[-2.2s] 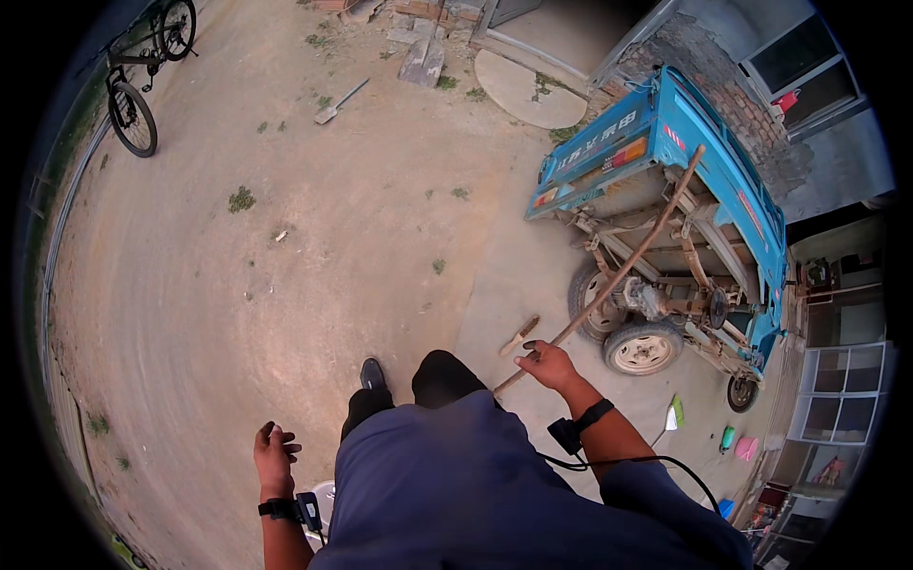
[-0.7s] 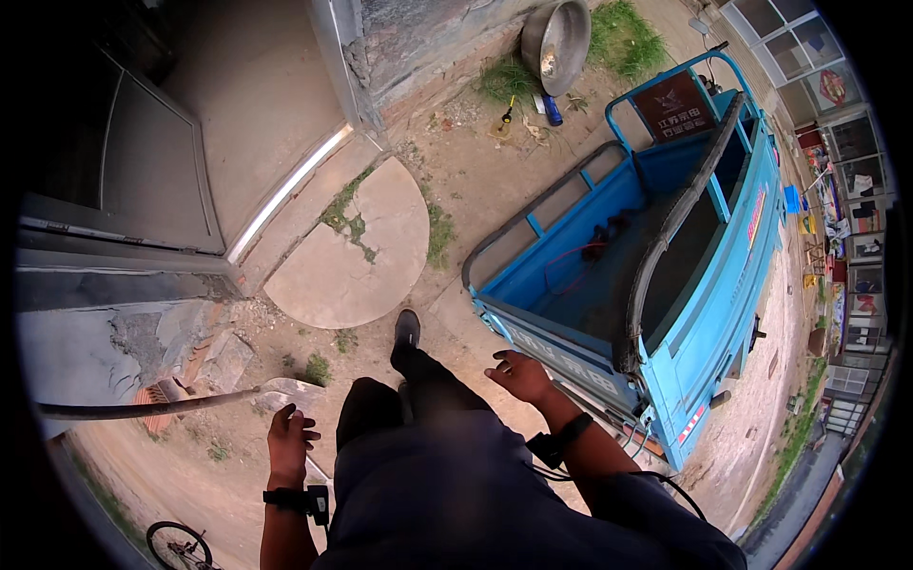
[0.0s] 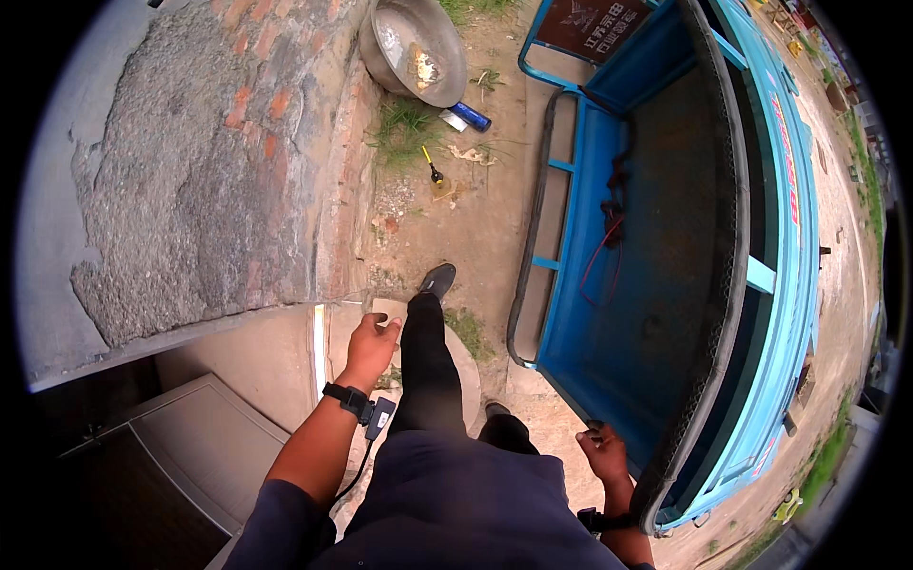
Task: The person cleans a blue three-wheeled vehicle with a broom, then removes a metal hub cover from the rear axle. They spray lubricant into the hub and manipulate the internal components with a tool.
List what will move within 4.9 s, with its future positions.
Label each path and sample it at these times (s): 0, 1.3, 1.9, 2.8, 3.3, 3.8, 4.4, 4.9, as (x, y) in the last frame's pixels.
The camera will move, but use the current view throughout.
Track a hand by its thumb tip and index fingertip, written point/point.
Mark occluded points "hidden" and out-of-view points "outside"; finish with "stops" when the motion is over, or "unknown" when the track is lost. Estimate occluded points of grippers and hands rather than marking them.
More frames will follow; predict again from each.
oil can with yellow spout: (438, 178) (433, 195) (466, 365) (621, 542) (725, 524) (787, 474) (822, 399) (828, 360)
left hand: (398, 321)/(387, 320) (423, 200)/(418, 199) (443, 375)/(432, 365) (621, 553)/(625, 543) (718, 541)/(739, 518) (787, 487)/(800, 464) (825, 402)/(829, 387) (830, 354)/(829, 348)
right hand: (576, 439)/(588, 428) (504, 393)/(515, 388) (518, 427)/(525, 406) (595, 545)/(613, 536) (713, 528)/(728, 520) (779, 484)/(790, 470) (825, 404)/(831, 386) (839, 336)/(838, 322)

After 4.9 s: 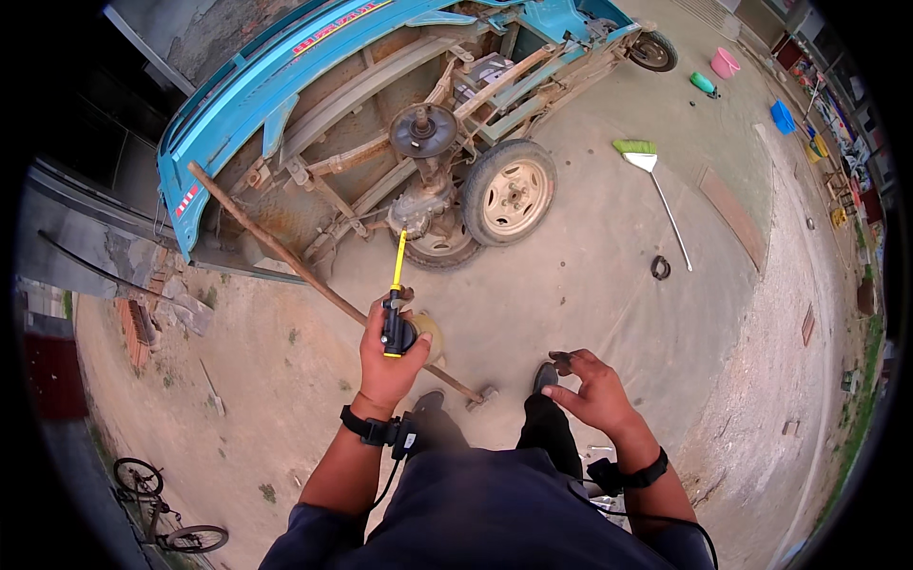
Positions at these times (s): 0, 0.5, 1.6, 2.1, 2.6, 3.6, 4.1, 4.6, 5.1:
oil can with yellow spout: (404, 332) (422, 268) (427, 233) (427, 232) (427, 233) (421, 231) (415, 230) (381, 219) (364, 203)
metal brake cam lever: hidden (427, 166) (419, 156) (419, 158) (419, 156) (422, 156) (428, 154) (438, 146) hidden
left hand: (425, 336)/(402, 294) (445, 262)/(420, 234) (445, 233)/(424, 211) (445, 235)/(421, 206) (444, 235)/(422, 207) (439, 231)/(420, 209) (433, 230)/(417, 211) (400, 226)/(391, 201) (378, 212)/(379, 191)
right hand: (547, 390)/(557, 357) (516, 257)/(513, 238) (431, 195)/(432, 206) (431, 197)/(432, 207) (429, 197)/(430, 207) (437, 192)/(438, 204) (447, 186)/(446, 198) (454, 170)/(449, 180) (457, 176)/(449, 183)

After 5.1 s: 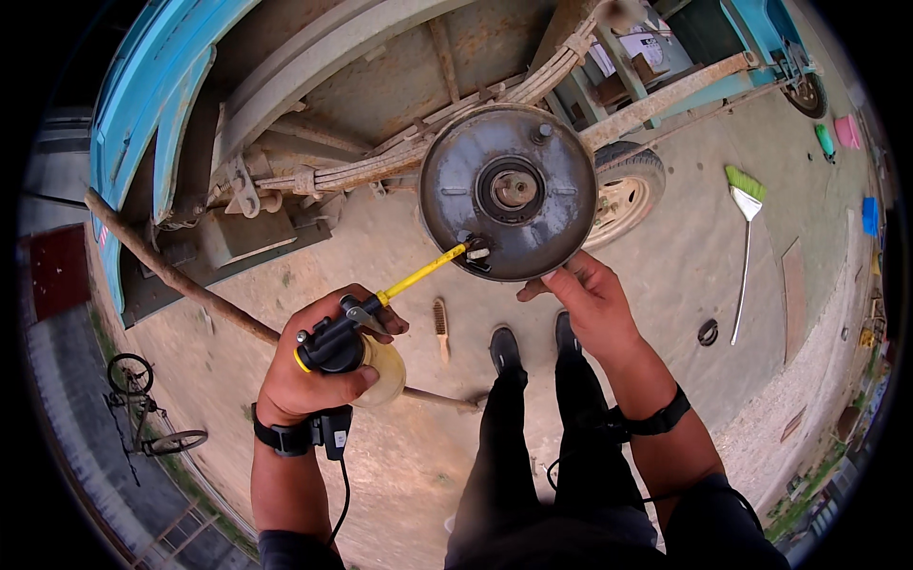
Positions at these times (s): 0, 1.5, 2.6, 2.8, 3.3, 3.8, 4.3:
oil can with yellow spout: (347, 346) (334, 336) (329, 335) (331, 333) (329, 335) (331, 344) (333, 350)
left hand: (372, 381)/(381, 303) (348, 374)/(372, 301) (345, 370)/(366, 303) (345, 369)/(369, 301) (343, 373)/(367, 306) (347, 379)/(363, 314) (351, 382)/(362, 311)
right hand: (543, 268)/(526, 262) (542, 282)/(524, 276) (540, 284)/(522, 282) (542, 282)/(525, 278) (538, 286)/(519, 281) (530, 291)/(521, 290) (525, 296)/(519, 295)

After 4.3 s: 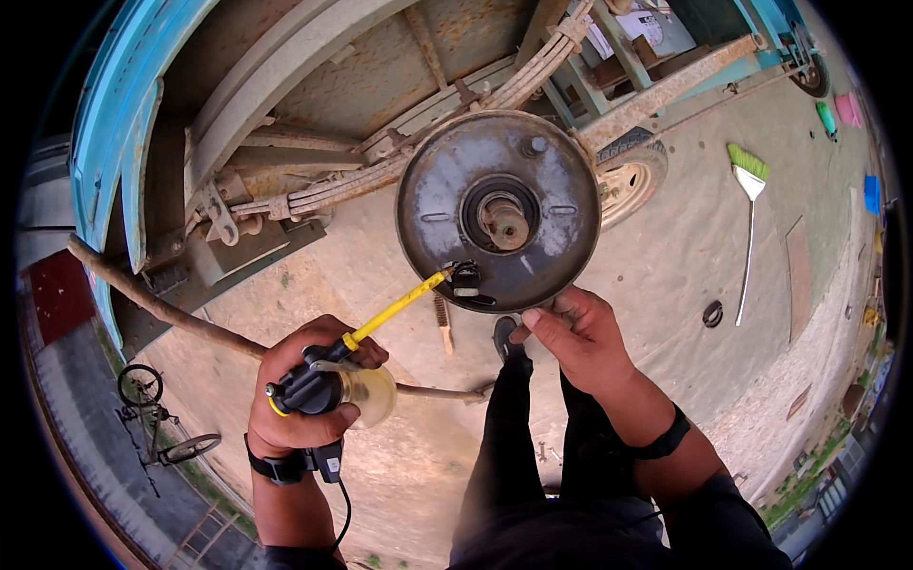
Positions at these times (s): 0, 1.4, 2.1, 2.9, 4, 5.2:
oil can with yellow spout: (325, 386) (369, 458) (425, 468) (451, 460) stops
metal brake cam lever: hidden (544, 282) (520, 258) (508, 266) (492, 274) (440, 277)
left hand: (348, 414)/(351, 346) (393, 475)/(385, 433) (446, 481)/(433, 443) (470, 473)/(460, 440) stops
right hand: (524, 310)/(518, 307) (549, 281)/(542, 289) (538, 299)/(534, 292) (534, 300)/(516, 298) (514, 306)/(496, 304) (430, 271)/(421, 294)

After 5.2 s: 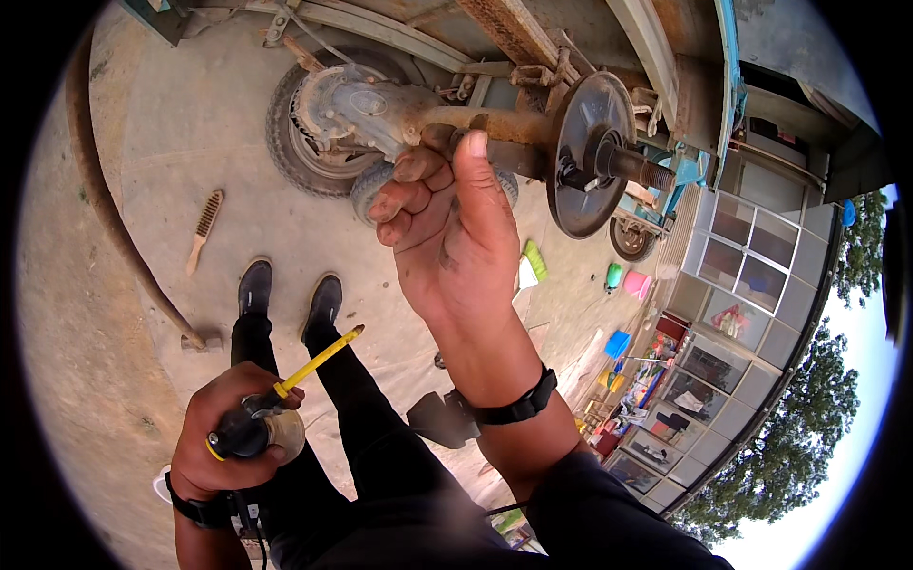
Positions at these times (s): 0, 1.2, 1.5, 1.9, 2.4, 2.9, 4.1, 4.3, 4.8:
oil can with yellow spout: (255, 429) (263, 437) (257, 437) (216, 436) (220, 441) (248, 447) (209, 442) stops
metal brake cam lever: (499, 151) (519, 200) (522, 195) (490, 185) (480, 189) (476, 199) (482, 126) (478, 189) (487, 204)
left hand: (278, 456)/(278, 392) (287, 464)/(285, 404) (281, 465)/(281, 402) (241, 467)/(235, 385) (255, 476)/(240, 380) (281, 486)/(274, 393) (247, 474)/(236, 385) stops
right hand: (486, 137)/(426, 149) (528, 245)/(480, 239) (543, 244)/(500, 233) (462, 246)/(432, 213) (466, 213)/(429, 211) (461, 230)/(427, 235) (465, 102)/(413, 105) (465, 211)/(412, 208) (480, 248)/(444, 234)

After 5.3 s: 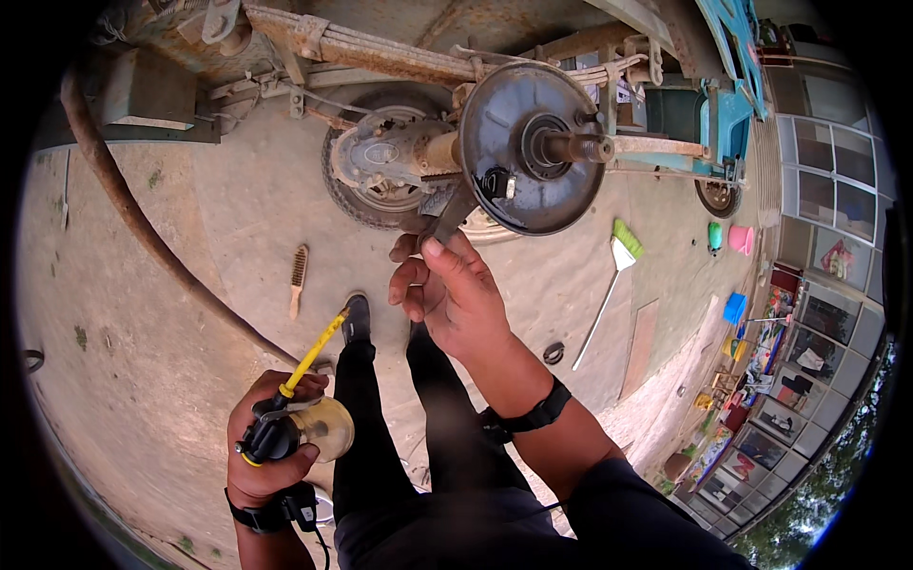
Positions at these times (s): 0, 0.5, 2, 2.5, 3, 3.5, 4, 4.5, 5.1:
metal brake cam lever: (454, 214) (487, 229) (448, 203) (491, 225) (437, 186) (524, 235) (463, 217) (456, 215) (518, 234)
right hand: (442, 234)/(413, 236) (498, 256)/(470, 260) (412, 229)/(397, 229) (501, 255)/(474, 257) (404, 199)/(390, 206) (556, 217)/(527, 213) (451, 255)/(434, 247) (438, 250)/(419, 241) (535, 231)/(521, 218)

